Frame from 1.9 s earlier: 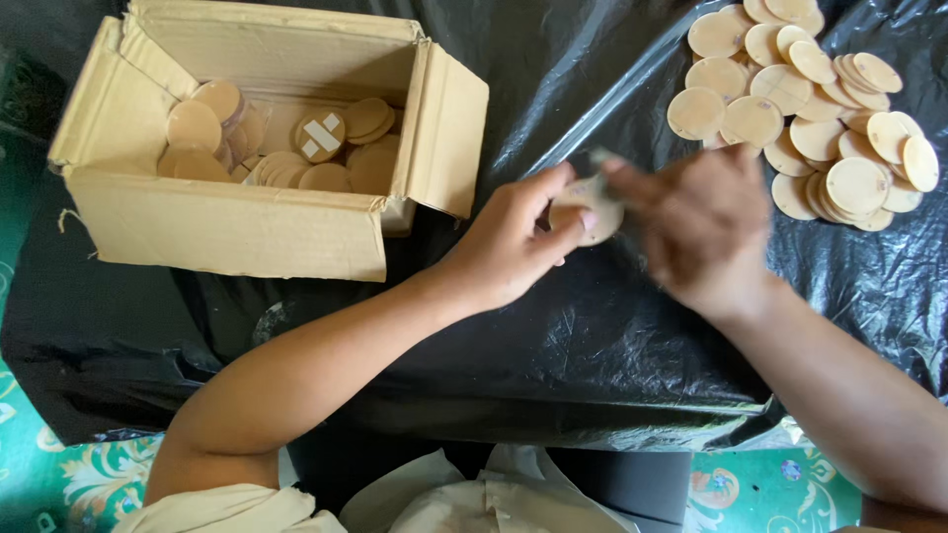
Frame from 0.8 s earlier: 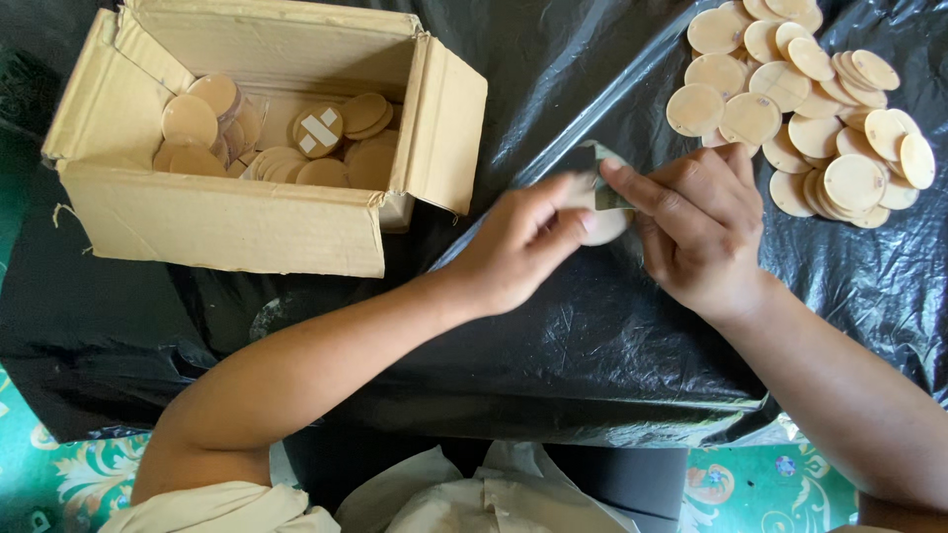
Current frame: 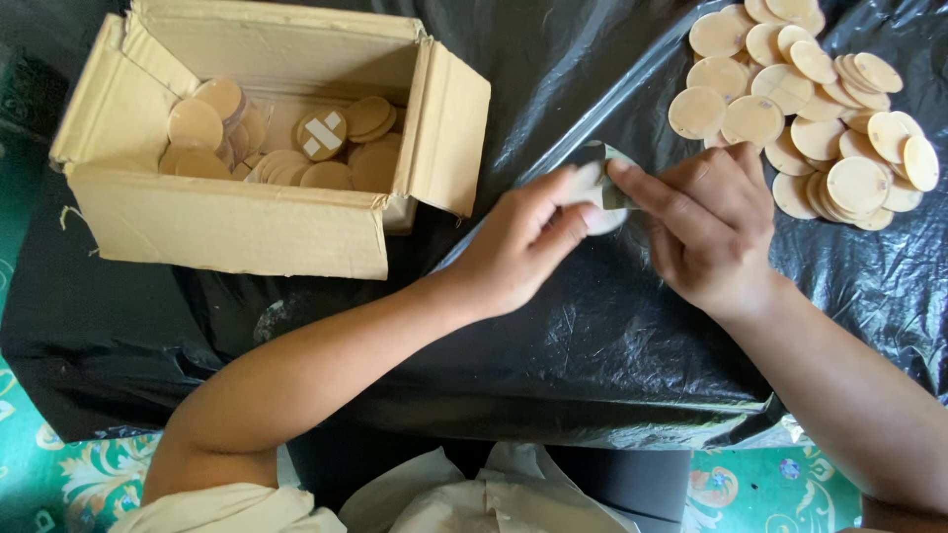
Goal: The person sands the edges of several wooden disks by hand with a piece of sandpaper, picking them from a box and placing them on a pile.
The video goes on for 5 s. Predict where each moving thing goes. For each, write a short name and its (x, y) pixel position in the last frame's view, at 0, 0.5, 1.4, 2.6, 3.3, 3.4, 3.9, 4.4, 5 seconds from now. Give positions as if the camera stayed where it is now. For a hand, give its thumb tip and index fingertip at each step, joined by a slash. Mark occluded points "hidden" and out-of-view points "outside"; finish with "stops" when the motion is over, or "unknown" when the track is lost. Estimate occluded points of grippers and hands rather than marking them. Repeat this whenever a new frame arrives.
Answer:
round wooden disk: (592, 200) (597, 195) (574, 162) (589, 185) (599, 195) (617, 181) (788, 92) stops
gray-green sandpaper piece: (616, 181) (627, 175) (620, 183) (620, 162) (654, 260) (670, 251) (827, 160) (710, 161) (690, 176)
left hand: (597, 214)/(607, 205) (592, 206)/(598, 207) (572, 179)/(580, 184) (585, 201)/(601, 203) (598, 211)/(581, 171) (600, 210)/(587, 160) (597, 258)/(607, 260) (323, 118)/(300, 82) (297, 116)/(296, 125)
right hand: (652, 185)/(621, 165) (665, 174)/(635, 159) (650, 178)/(621, 159) (650, 170)/(623, 143) (621, 188)/(615, 206) (647, 182)/(631, 184) (851, 80)/(881, 112) (732, 107)/(733, 100) (707, 129)/(703, 116)

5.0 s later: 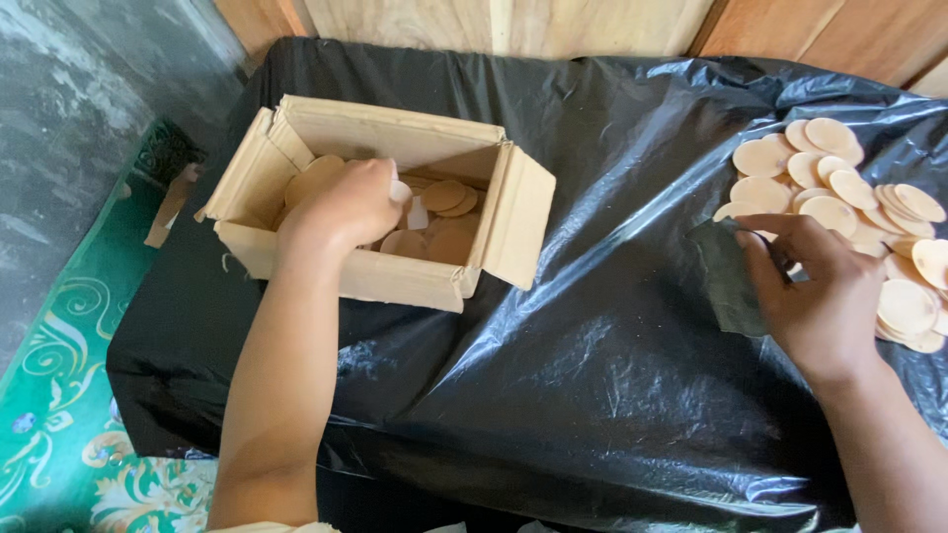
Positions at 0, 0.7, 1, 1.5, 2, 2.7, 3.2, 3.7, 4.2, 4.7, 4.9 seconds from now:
gray-green sandpaper piece: (732, 275) (732, 277) (730, 266) (712, 258) (709, 253) (662, 242) (715, 266) (729, 256) (697, 282) (682, 293) (683, 273)
round wooden disk: hidden (399, 176) (596, 190) (646, 250) (651, 260) (606, 234) (649, 277) (620, 253) (620, 259) (612, 243) (608, 238)
left hand: (392, 197)/(387, 203) (382, 150)/(389, 183) (592, 165)/(590, 180) (648, 251)/(633, 248) (650, 257)/(641, 250) (625, 227)/(625, 223) (671, 277)/(670, 275) (643, 246)/(634, 244) (648, 254)/(634, 256) (639, 231)/(629, 236) (631, 229)/(625, 234)
right hand: (748, 236)/(743, 225) (744, 239)/(742, 226) (739, 240)/(748, 215) (734, 245)/(752, 244) (721, 253)/(753, 181) (687, 315)/(677, 255) (715, 259)/(739, 255) (778, 309)/(772, 271) (767, 263)/(770, 214) (672, 300)/(699, 289) (702, 281)/(730, 267)

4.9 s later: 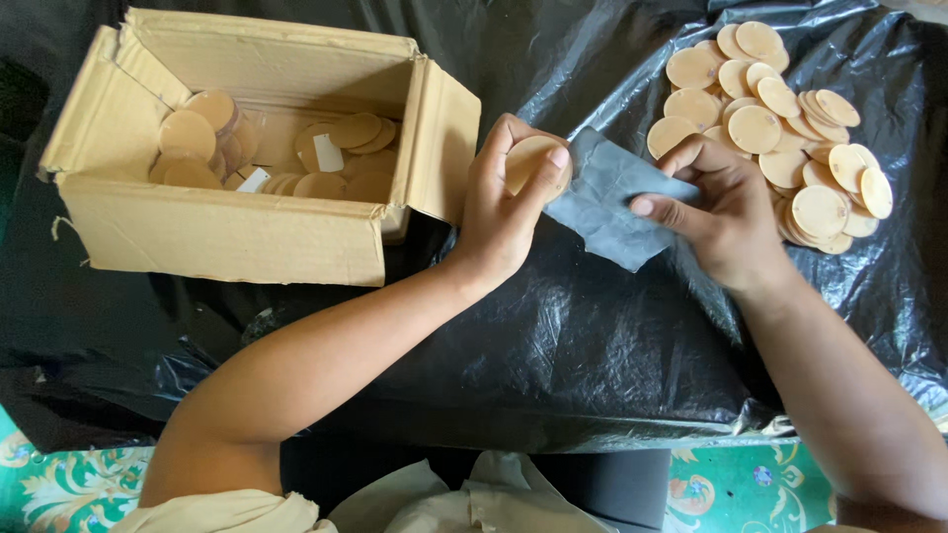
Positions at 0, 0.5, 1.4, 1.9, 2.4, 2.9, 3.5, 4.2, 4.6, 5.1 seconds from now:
gray-green sandpaper piece: (616, 200) (609, 195) (574, 173) (578, 187) (619, 183) (581, 207) (583, 189) (614, 172) (574, 186) (575, 202)
round wooden disk: (536, 167) (534, 168) (537, 168) (538, 167) (546, 178) (534, 169) (530, 172) (546, 180) (527, 173) (540, 188)
left hand: (559, 154)/(555, 162) (556, 152)/(549, 159) (537, 136)/(546, 153) (542, 138)/(551, 155) (562, 150)/(561, 164) (551, 141)/(553, 164) (545, 142)/(553, 169) (559, 150)/(563, 176) (540, 138)/(550, 166) (540, 150)/(554, 181)
right hand: (636, 207)/(662, 190) (737, 183)/(757, 123) (581, 177)/(555, 130) (578, 199)/(570, 192) (611, 191)/(626, 173) (567, 216)/(558, 195) (563, 207)/(548, 175) (606, 181)/(591, 162) (572, 196)/(544, 167) (572, 219)/(569, 197)

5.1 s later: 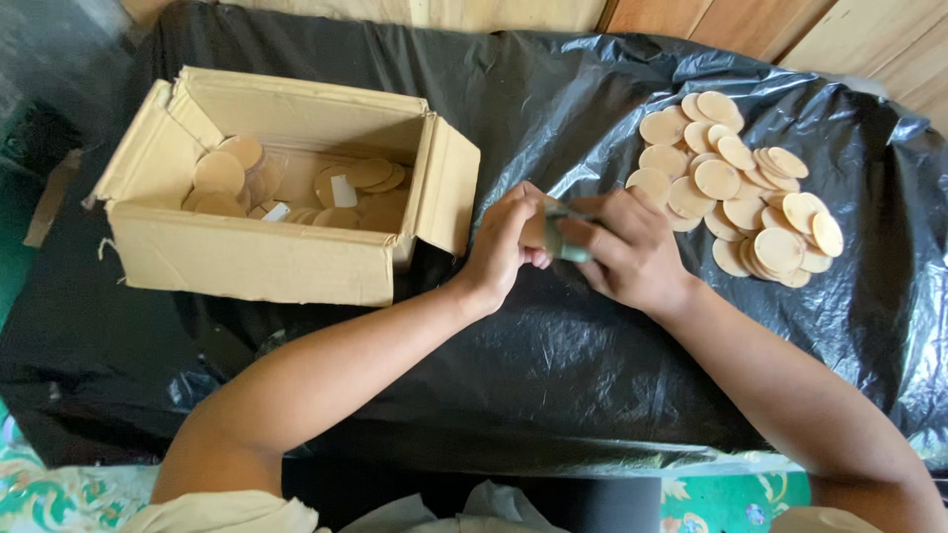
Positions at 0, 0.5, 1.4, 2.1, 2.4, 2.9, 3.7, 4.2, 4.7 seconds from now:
gray-green sandpaper piece: (567, 234) (571, 228) (568, 233) (574, 231) (583, 226) (578, 227) (596, 191) (563, 225) (595, 184)
right hand: (565, 248)/(562, 231) (574, 241)/(576, 223) (573, 249)/(556, 228) (579, 252)/(561, 217) (579, 236)/(568, 210) (580, 229)/(565, 207) (601, 204)/(583, 169) (576, 243)/(545, 205) (604, 198)/(577, 160)

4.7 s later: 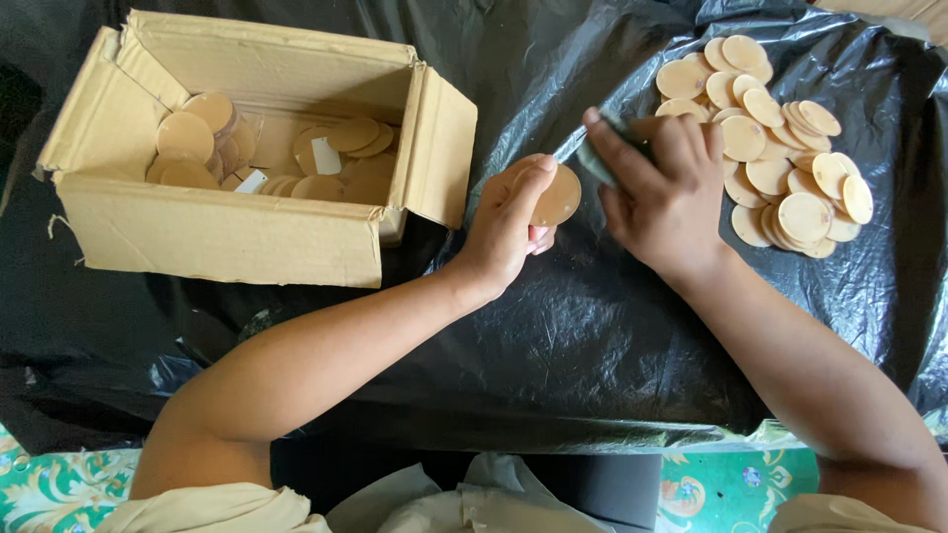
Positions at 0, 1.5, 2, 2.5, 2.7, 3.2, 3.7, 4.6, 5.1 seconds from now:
gray-green sandpaper piece: (606, 150) (603, 172) (577, 186) (571, 197) (563, 213) (573, 202) (602, 169) (574, 189) (579, 182)
round wooden disk: (548, 194) (533, 180) stops
left hand: (551, 161)/(554, 208) (549, 142)/(533, 186) (544, 145)/(544, 191) (541, 147)/(551, 192) (544, 153)/(540, 193) (547, 152)/(546, 193) (545, 148)/(536, 192) (541, 151)/(550, 188) (542, 144)/(546, 184)
right hand: (616, 165)/(587, 122) (584, 204)/(571, 193) (569, 216)/(554, 196) (568, 223)/(570, 211) (564, 236)/(564, 228) (575, 215)/(568, 215) (600, 191)/(578, 159) (571, 208)/(560, 194) (575, 198)/(556, 180)

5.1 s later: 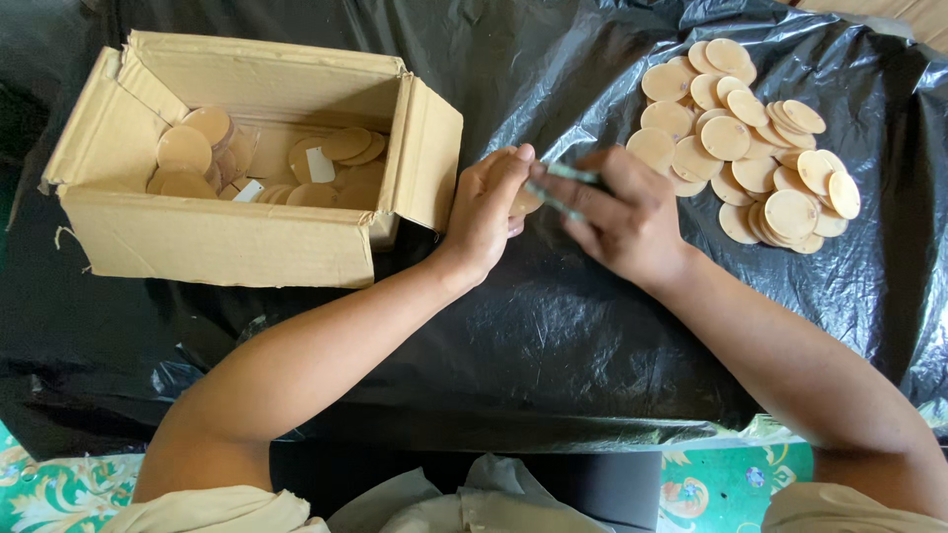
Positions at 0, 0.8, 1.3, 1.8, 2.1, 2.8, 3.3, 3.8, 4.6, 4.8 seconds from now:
gray-green sandpaper piece: (563, 184) (556, 192) (562, 189) (575, 178) (581, 168) (583, 176) (563, 181) (602, 159) (585, 198) (580, 195)
round wooden disk: (517, 188) (517, 182) (517, 174) (530, 169) (530, 176) (531, 187) (525, 186) (535, 164) (537, 176) (530, 174)
left hand: (526, 148)/(532, 186) (529, 145)/(532, 188) (528, 165)/(539, 184) (534, 147)/(547, 192) (538, 148)/(541, 199) (540, 164)/(540, 210) (534, 163)/(545, 193) (552, 189)/(557, 196) (529, 166)/(545, 159) (524, 170)/(534, 156)
right hand: (559, 199)/(541, 182) (561, 207)/(545, 198) (560, 194)/(545, 186) (573, 197)/(558, 186) (579, 182)/(563, 167) (578, 190)/(560, 173) (566, 193)/(555, 188) (600, 148)/(576, 159) (558, 221)/(567, 221) (563, 209)/(579, 217)

